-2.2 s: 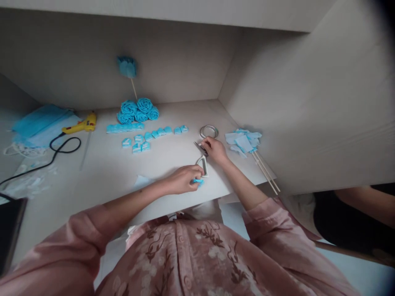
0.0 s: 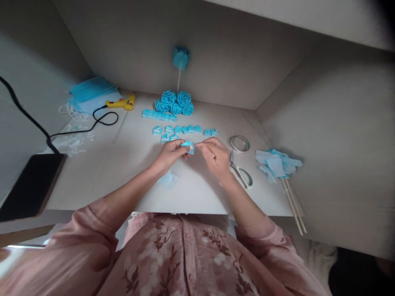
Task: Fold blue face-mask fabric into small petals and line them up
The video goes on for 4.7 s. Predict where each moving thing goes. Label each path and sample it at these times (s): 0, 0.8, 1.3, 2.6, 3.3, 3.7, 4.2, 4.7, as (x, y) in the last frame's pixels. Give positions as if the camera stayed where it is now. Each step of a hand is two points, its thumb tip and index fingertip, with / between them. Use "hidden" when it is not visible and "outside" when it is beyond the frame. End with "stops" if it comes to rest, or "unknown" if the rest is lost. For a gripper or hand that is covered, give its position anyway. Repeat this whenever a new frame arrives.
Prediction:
folded blue fabric petal: (189, 147) (193, 146) (194, 146) (191, 142) (188, 145) (193, 162) stops
white tape roll: (239, 143) (239, 143) (239, 143) (239, 143) (239, 143) (238, 143) (229, 143) (204, 155)
left hand: (191, 148)/(190, 150) (195, 149)/(190, 151) (191, 146)/(188, 151) (191, 147)/(184, 152) (187, 144)/(185, 148) (192, 155)/(193, 150) (192, 149)/(200, 143) (196, 162)/(198, 165)
right hand: (201, 148)/(195, 145) (198, 148)/(197, 134) (197, 148)/(196, 133) (201, 145)/(196, 137) (201, 146)/(197, 138) (244, 141)/(241, 136) (234, 149)/(230, 149) (226, 160)/(219, 154)

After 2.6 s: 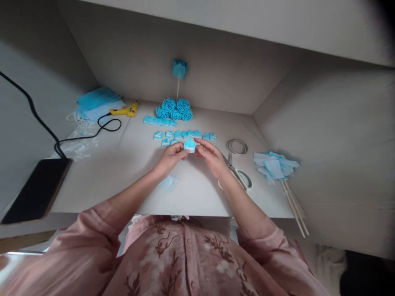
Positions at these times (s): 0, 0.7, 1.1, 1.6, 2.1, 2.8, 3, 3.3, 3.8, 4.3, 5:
folded blue fabric petal: (190, 146) (188, 148) (192, 166) stops
white-handled scissors: (234, 173) (234, 173) (234, 173) (234, 173) (234, 173) (230, 170) (233, 173) (223, 175) (196, 172) (193, 166) (197, 165)
white tape roll: (237, 146) (237, 146) (237, 146) (227, 146) (202, 159) (179, 142) (177, 141) (179, 142) (182, 144) (186, 147) (189, 143)
left hand: (191, 150)/(184, 155) (187, 147)/(184, 151) (191, 158)/(192, 154) (191, 151)/(199, 146) (195, 164)/(197, 167) (173, 143)/(174, 151) (171, 140)/(174, 150) (172, 141)/(176, 152) (174, 143)/(181, 153) (182, 150)/(186, 158) (178, 154)/(187, 159)
right hand: (199, 148)/(195, 140) (200, 149)/(196, 141) (241, 144)/(238, 140) (232, 152)/(229, 152) (224, 161)/(217, 156) (226, 179)/(235, 166) (236, 182)/(238, 168) (229, 181)/(214, 167) (204, 172)/(185, 172) (198, 165)/(182, 166) (199, 163)/(182, 165)

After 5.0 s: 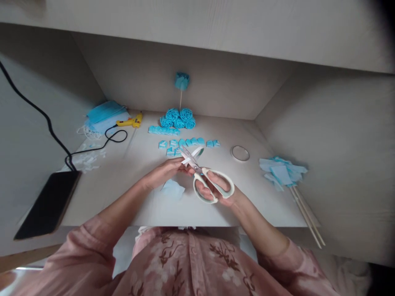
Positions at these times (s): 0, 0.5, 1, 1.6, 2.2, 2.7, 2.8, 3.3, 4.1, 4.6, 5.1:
white-handled scissors: (204, 176) (192, 186) (203, 187) (202, 184) (206, 192) (187, 230) (199, 205) (275, 204) (242, 194) stops
white tape roll: (195, 154) (192, 160) (186, 153) (189, 160) (192, 163) (184, 155) (182, 154) (228, 156) (238, 155) stops
left hand: (185, 165)/(193, 169) (187, 162)/(184, 171) (177, 150)/(180, 167) (183, 161)/(188, 175) (177, 155)/(196, 176) (185, 162)/(189, 166) (186, 161)/(191, 164) (227, 163)/(224, 164) (195, 152)/(197, 152) (190, 164)/(192, 161) (192, 171)/(188, 174)
right hand: (207, 174)/(189, 175) (186, 192)/(179, 184) (208, 190)/(192, 187) (206, 180)/(188, 182) (209, 190)/(193, 194) (187, 234)/(184, 221) (199, 221)/(192, 200) (290, 200)/(262, 191) (236, 178)/(229, 174) (202, 170)/(199, 171) (206, 168)/(202, 163)

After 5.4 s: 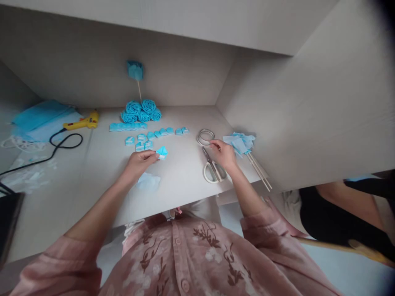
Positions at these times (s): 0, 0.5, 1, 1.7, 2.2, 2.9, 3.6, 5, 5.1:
right hand: (211, 147)/(207, 144) (208, 152)/(205, 151) (209, 153)/(206, 154) (182, 146)/(176, 150) (169, 148)/(163, 150) (168, 153)/(167, 154) (167, 154)/(164, 155) (161, 154)/(157, 141) (162, 154)/(157, 140)

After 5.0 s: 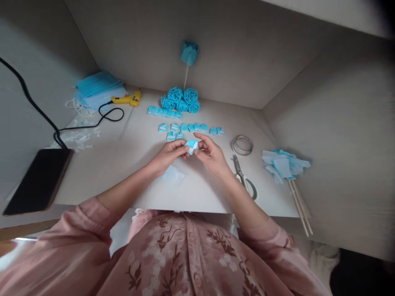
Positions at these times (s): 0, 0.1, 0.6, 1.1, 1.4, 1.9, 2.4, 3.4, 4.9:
folded blue fabric petal: (192, 146) (192, 146) (193, 150) (195, 148) (191, 144) (197, 150) (192, 162) (151, 126) (154, 126)
white-handled scissors: (242, 178) (242, 178) (242, 178) (242, 178) (242, 178) (242, 178) (242, 178) (248, 188) (247, 173)
left hand: (191, 147)/(189, 151) (192, 148)/(188, 152) (192, 154)/(186, 157) (191, 150)/(186, 152) (188, 146)/(183, 149) (190, 150)/(190, 150) (192, 154)/(188, 153) (145, 120)/(147, 119) (145, 127)/(148, 119)
right hand: (194, 151)/(192, 134) (194, 150)/(193, 134) (197, 151)/(196, 137) (204, 145)/(201, 135) (211, 142)/(211, 132) (198, 150)/(198, 137) (196, 156)/(195, 144) (244, 192)/(243, 181) (239, 159)/(236, 153)

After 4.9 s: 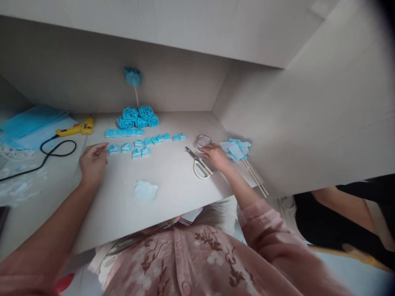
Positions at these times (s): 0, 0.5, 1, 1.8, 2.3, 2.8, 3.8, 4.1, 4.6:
white-handled scissors: (199, 164) (199, 164) (199, 164) (199, 164) (199, 164) (200, 161) (182, 177) (175, 175) (171, 175)
white tape roll: (202, 144) (181, 151) (173, 151) (171, 151) (164, 147) (166, 150) (166, 149) (169, 151) (164, 147)
left hand: (106, 152)/(107, 143) (148, 153)/(154, 143) (165, 154)/(164, 158) (164, 156)/(164, 161) (154, 146)/(160, 161) (160, 151)/(167, 157) (155, 149)/(168, 152) (158, 153)/(171, 154) (153, 150)/(168, 149)
right hand: (203, 155)/(201, 151) (188, 154)/(187, 155) (181, 148)/(178, 147) (173, 152)/(170, 151) (187, 135)/(182, 133) (200, 167)/(199, 159) (190, 176)/(170, 181) (181, 173)/(163, 182) (179, 173)/(159, 183)

